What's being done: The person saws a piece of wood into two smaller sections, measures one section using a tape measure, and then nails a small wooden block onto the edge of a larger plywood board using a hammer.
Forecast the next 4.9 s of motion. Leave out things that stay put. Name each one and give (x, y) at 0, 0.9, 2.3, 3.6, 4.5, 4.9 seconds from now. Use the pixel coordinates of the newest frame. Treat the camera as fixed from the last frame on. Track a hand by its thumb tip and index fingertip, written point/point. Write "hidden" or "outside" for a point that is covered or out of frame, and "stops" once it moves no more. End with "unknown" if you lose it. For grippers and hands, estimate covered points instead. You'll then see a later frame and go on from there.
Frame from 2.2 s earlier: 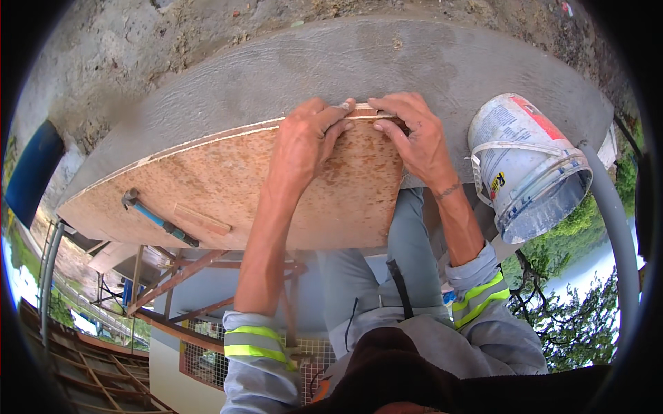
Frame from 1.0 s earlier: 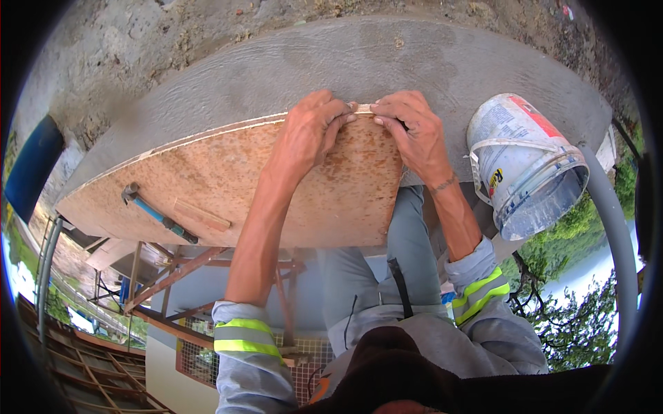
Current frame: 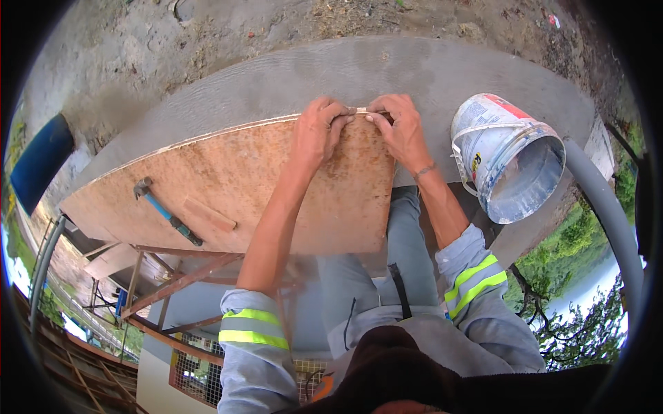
claw hammer with blue handle: (162, 210) (162, 210) (162, 210) (436, 173) (416, 98) (412, 82)
small wooden block: (210, 214) (210, 214) (205, 221) (216, 201) stops
left hand: (350, 117)/(351, 112) (282, 191)/(272, 171) (211, 214)/(193, 224) (308, 190)/(303, 179) (341, 141)/(334, 136) (341, 136)/(339, 122)
right hand: (372, 116)/(376, 113) (534, 194)/(534, 180) (443, 162)/(448, 161) (405, 196)/(397, 181) (424, 120)/(413, 79) (399, 93)/(372, 68)

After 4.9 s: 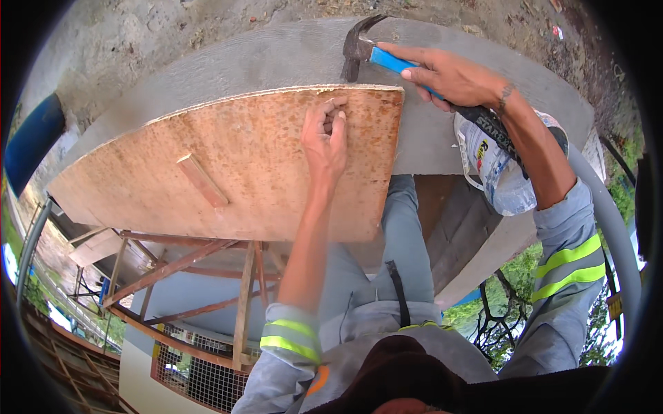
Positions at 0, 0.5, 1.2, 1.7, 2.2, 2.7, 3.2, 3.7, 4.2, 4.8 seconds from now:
claw hammer with blue handle: (414, 72) (419, 68) (438, 49) (422, 157) (400, 147) (412, 157) (403, 145) (424, 147) (411, 124) (476, 150)
left hand: (342, 114)/(340, 100) (339, 112)/(341, 105) (352, 110)/(349, 104) (357, 101)/(356, 95) (357, 102)/(358, 95) (356, 102)/(355, 97) (356, 102)/(354, 95) (340, 84)/(333, 82) (344, 85)/(334, 84) (340, 81)/(328, 78)
right hand: (408, 71)/(381, 46) (416, 67)/(389, 48) (438, 54)/(406, 20) (417, 197)/(425, 165) (406, 185)/(403, 152) (409, 187)/(412, 156) (403, 178)/(403, 146) (408, 180)/(413, 156) (405, 161)/(407, 137) (423, 193)/(438, 160)

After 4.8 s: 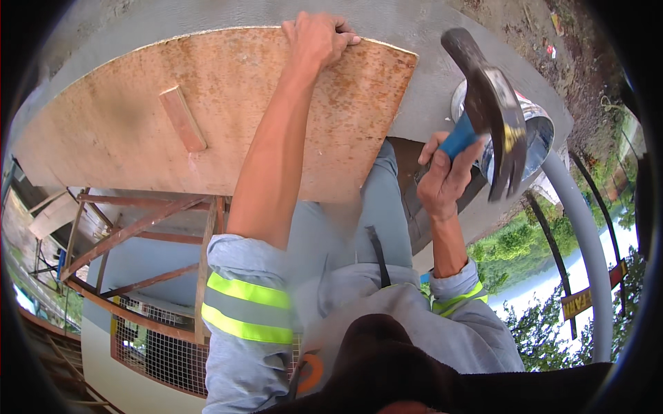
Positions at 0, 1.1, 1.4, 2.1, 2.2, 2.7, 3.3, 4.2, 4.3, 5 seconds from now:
claw hammer with blue handle: (466, 129) (423, 107) (415, 103) (377, 96) (380, 95) (418, 108) (439, 158) (409, 164) (407, 162) (406, 154)
small metal nail: hidden hidden hidden hidden hidden (541, 187) (356, 99) (365, 96) stops
left hand: (360, 37)/(347, 32) (457, 71)/(459, 58) (505, 156)/(506, 150) (499, 130)/(500, 127) (494, 122)/(492, 118) (535, 193)/(537, 183) (354, 105)/(357, 99) (363, 99)/(364, 94) stops
right hand: (434, 150)/(455, 121) (417, 136)/(435, 114) (409, 130)/(428, 108) (372, 134)/(379, 120) (378, 130)/(388, 114) (413, 129)/(431, 108) (429, 163)/(436, 150) (407, 184)/(419, 156) (405, 182)/(418, 153) (405, 174)/(420, 145)

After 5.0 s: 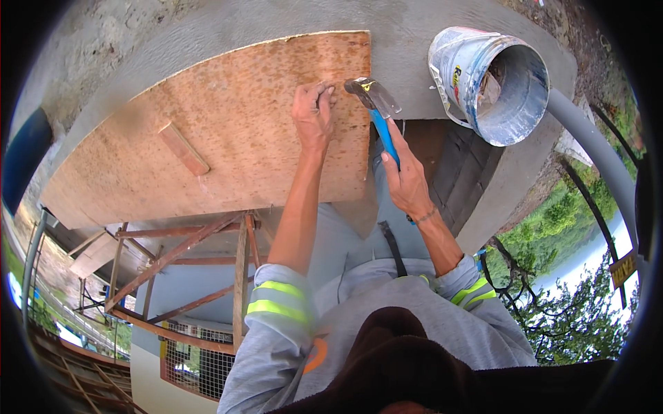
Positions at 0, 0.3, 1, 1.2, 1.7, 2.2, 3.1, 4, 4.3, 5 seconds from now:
claw hammer with blue handle: (383, 132) (374, 126) (392, 132) (389, 134) (371, 116) (372, 117) (365, 106) (378, 124) (417, 111) (394, 98)
left hand: (329, 90)/(331, 85) (329, 94)/(333, 86) (319, 63)/(316, 45) (327, 48)/(322, 25) (327, 44)/(321, 24) (341, 46)/(333, 24) (334, 46)/(326, 22) (324, 46)/(317, 26) (329, 44)/(316, 34) (510, 109)/(511, 104)
right hand: (389, 153)/(394, 119) (383, 159)/(379, 127) (397, 161)/(400, 134) (397, 165)/(396, 137) (383, 151)/(375, 122) (391, 146)/(378, 120) (390, 140)/(369, 118) (403, 142)/(384, 117) (420, 136)/(426, 106) (401, 137)/(404, 110)

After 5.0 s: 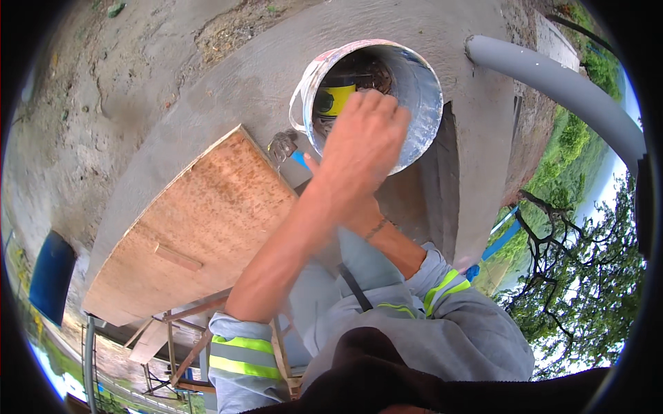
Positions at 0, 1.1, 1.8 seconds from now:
claw hammer with blue handle: (301, 159) (303, 161) (321, 161)
left hand: (392, 124)/(395, 113) (386, 84)/(381, 72) (207, 169)/(205, 162)
right hand: (323, 192)/(316, 164) (319, 196)/(313, 164) (332, 181)/(322, 150)

